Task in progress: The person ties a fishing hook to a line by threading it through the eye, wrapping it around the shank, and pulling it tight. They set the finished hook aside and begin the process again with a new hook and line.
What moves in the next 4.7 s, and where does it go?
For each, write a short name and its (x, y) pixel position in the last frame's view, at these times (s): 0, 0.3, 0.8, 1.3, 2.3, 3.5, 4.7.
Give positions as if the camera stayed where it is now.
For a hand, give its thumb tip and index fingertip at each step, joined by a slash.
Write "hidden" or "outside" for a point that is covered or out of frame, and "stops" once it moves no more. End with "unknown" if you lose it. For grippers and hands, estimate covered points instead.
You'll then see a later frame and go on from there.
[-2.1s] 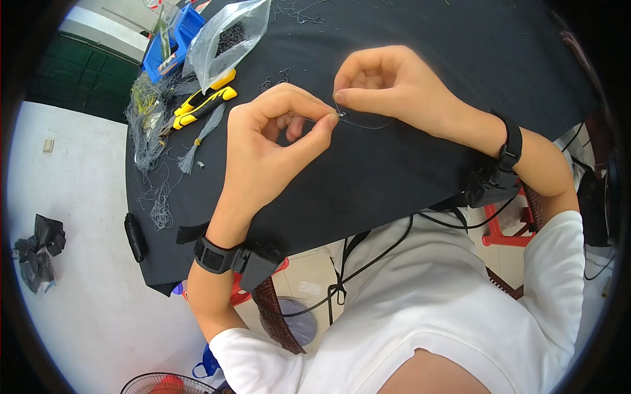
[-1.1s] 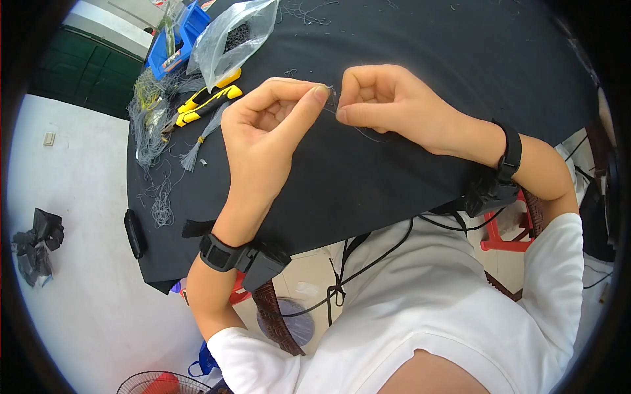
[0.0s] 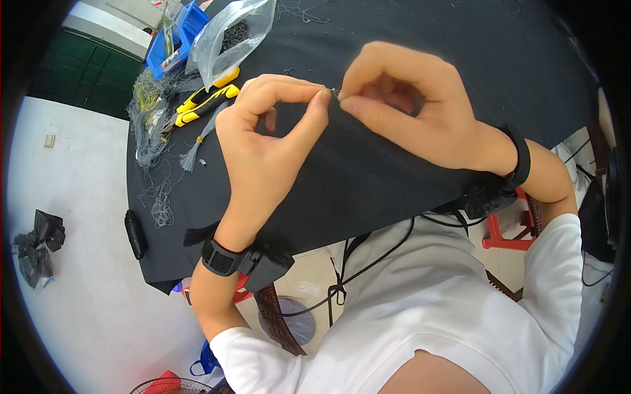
small dark fishing hook: (334, 93) (336, 97) (363, 118) (357, 113) (340, 99) (343, 97) (373, 116)
thin grey fishing line: (338, 98) (338, 94) (344, 104) (351, 105) (340, 107) (333, 122) (360, 92)
left hand: (320, 103)/(319, 96) (328, 111)/(326, 104) (340, 125)/(343, 117) (330, 118)/(333, 108) (324, 107)/(322, 99) (321, 103)/(320, 90) (346, 121)/(353, 113)
right hand: (356, 108)/(356, 103) (356, 96)/(350, 90) (354, 92)/(351, 85) (351, 99)/(355, 101) (362, 116)/(354, 109) (345, 120)/(349, 119) (361, 76)/(364, 66)

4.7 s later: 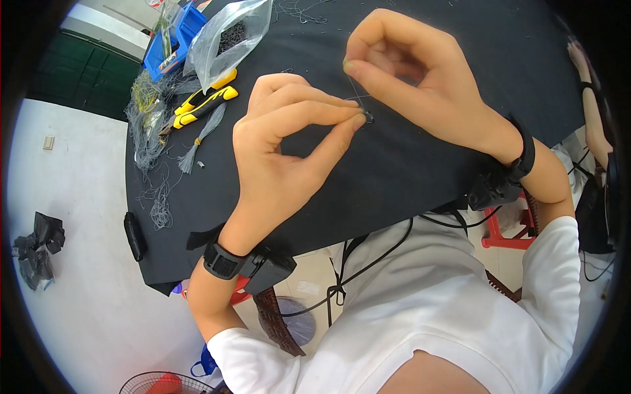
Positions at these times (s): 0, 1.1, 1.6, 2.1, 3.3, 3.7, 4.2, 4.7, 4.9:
small dark fishing hook: (370, 117) (349, 101) (329, 86) (358, 112) (328, 84) (360, 109) (364, 111) (336, 88) (334, 83)
thin grey fishing line: (356, 93) (330, 129) (332, 108) (350, 96) (329, 105) (349, 95) (350, 92) (325, 117) (330, 106)
left hand: (343, 122)/(349, 114) (328, 112)/(328, 100) (318, 100)/(316, 88) (338, 119)/(340, 110) (314, 98)/(314, 87) (336, 115)/(337, 105) (339, 118)/(341, 107) (320, 100)/(319, 87) (318, 96)/(316, 84)
right hand: (356, 76)/(360, 66) (343, 132)/(351, 131) (347, 134)/(358, 132) (354, 82)/(358, 80) (346, 128)/(351, 122) (355, 83)/(351, 79) (352, 80)/(354, 80) (341, 123)/(354, 122) (347, 135)/(356, 126)

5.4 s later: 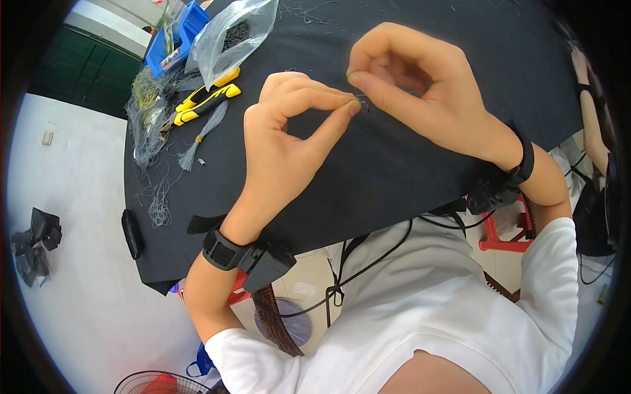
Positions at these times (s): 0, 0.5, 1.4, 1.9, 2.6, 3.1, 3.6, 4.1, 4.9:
small dark fishing hook: (365, 106) (375, 112) (361, 97) (341, 92) (351, 107) (336, 94) (336, 104) (335, 106) (333, 137)
thin grey fishing line: (355, 93) (360, 89) (340, 114) (333, 109) (338, 121) (326, 143) (333, 98) (307, 88) (248, 106)
left hand: (348, 113)/(348, 106) (347, 118)/(351, 108) (339, 106)/(338, 93) (315, 88)/(327, 82) (318, 92)/(340, 90) (324, 93)/(325, 83) (314, 100)/(310, 88) (270, 78)/(259, 74) (150, 85)/(144, 88)
right hand: (364, 81)/(363, 76) (362, 77)/(366, 75) (343, 124)/(345, 127) (341, 129)/(343, 129) (344, 135)/(337, 132) (345, 115)/(345, 121) (345, 113)/(354, 126) (347, 118)/(356, 129) (351, 153)/(365, 157)

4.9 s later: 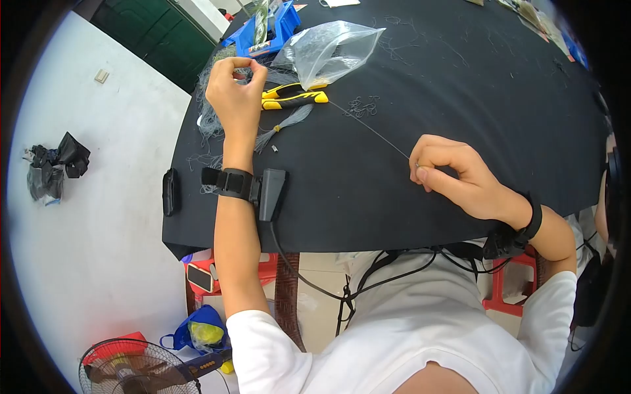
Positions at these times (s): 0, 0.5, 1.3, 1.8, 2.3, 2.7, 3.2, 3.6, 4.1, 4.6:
small dark fishing hook: (411, 161) (416, 150) (424, 133) (428, 138) (430, 144) (424, 139) (423, 135) (442, 146) hidden hidden
thin grey fishing line: (350, 115) (403, 106) (396, 165) (411, 161) (425, 166) (417, 166) (422, 164) (404, 134) (542, 134) hidden
left hand: (254, 64)/(248, 64) (261, 60)/(258, 62) (410, 136)/(416, 123) (410, 142)/(417, 131) (415, 141)/(420, 129) (411, 143)/(415, 132) (410, 137)/(411, 129) (383, 104)/(381, 98) (420, 141)/(421, 137) (418, 138)/(420, 136)
right hand: (422, 175)/(429, 182) (434, 132)/(436, 157) (436, 138)/(422, 135) (435, 138)/(428, 141) (436, 143)/(432, 144) (428, 138)/(423, 141) (430, 141)/(427, 137) (438, 122)/(436, 122) (568, 126)/(564, 116) unknown

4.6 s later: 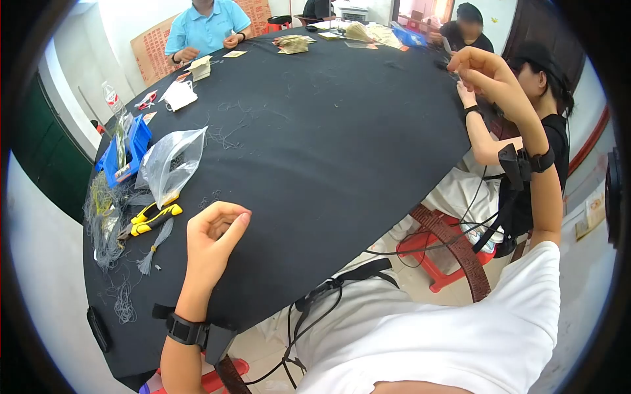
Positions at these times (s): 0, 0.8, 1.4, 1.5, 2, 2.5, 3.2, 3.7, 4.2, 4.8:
thin grey fishing line: hidden hidden hidden hidden hidden (369, 79) (241, 213) (224, 222) stops
left hand: (246, 217)/(248, 214) (238, 212)/(242, 216) (247, 219)/(251, 219) (247, 218)/(251, 219) (246, 217)/(251, 218) (248, 218)/(252, 221) (227, 205)/(235, 208) (196, 200)/(198, 194) (201, 214)/(198, 207) (195, 206)/(193, 202)
right hand: (465, 73)/(455, 73) (302, 26)/(297, 27) (402, 89)/(397, 86) (415, 100)/(410, 96) (408, 101)/(407, 98) (396, 101)/(398, 97) (258, 183)/(260, 176) (273, 190)/(268, 186) (279, 193)/(272, 191) (275, 206)/(266, 206)

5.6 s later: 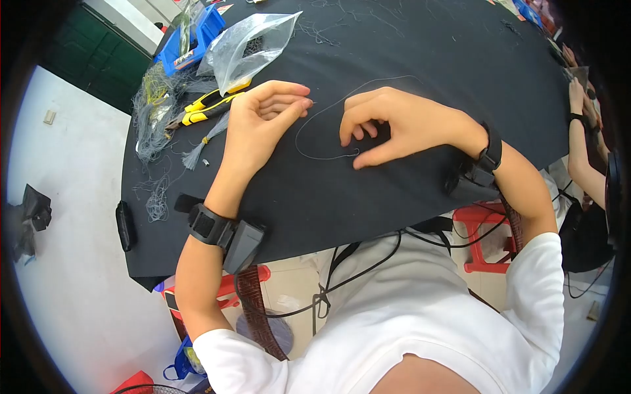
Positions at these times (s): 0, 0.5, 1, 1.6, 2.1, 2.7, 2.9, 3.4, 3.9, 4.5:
thin grey fishing line: (313, 116) (322, 110) (330, 106) (334, 103) (341, 100) (332, 103) (333, 103) (338, 99) (332, 95) (331, 92)
small dark fishing hook: (312, 102) (317, 104) (325, 113) (327, 109) (341, 121) (339, 119) (341, 121) (338, 126) (343, 115) (339, 109)
left hand: (304, 102)/(306, 92) (312, 106)/(312, 101) (317, 118)/(320, 110) (320, 116)/(324, 104) (337, 127)/(339, 111) (334, 126)/(335, 121) (335, 126)/(334, 122) (330, 114)/(332, 110) (337, 119)/(340, 125) (334, 115)/(334, 115)
right hand: (363, 155)/(357, 142) (363, 151)/(364, 139) (366, 146)/(365, 136) (360, 132)/(360, 128) (363, 114)/(362, 114) (353, 116)/(348, 113) (351, 125)/(347, 119) (354, 125)/(353, 121) (354, 120)/(356, 117) (350, 108)/(350, 109)

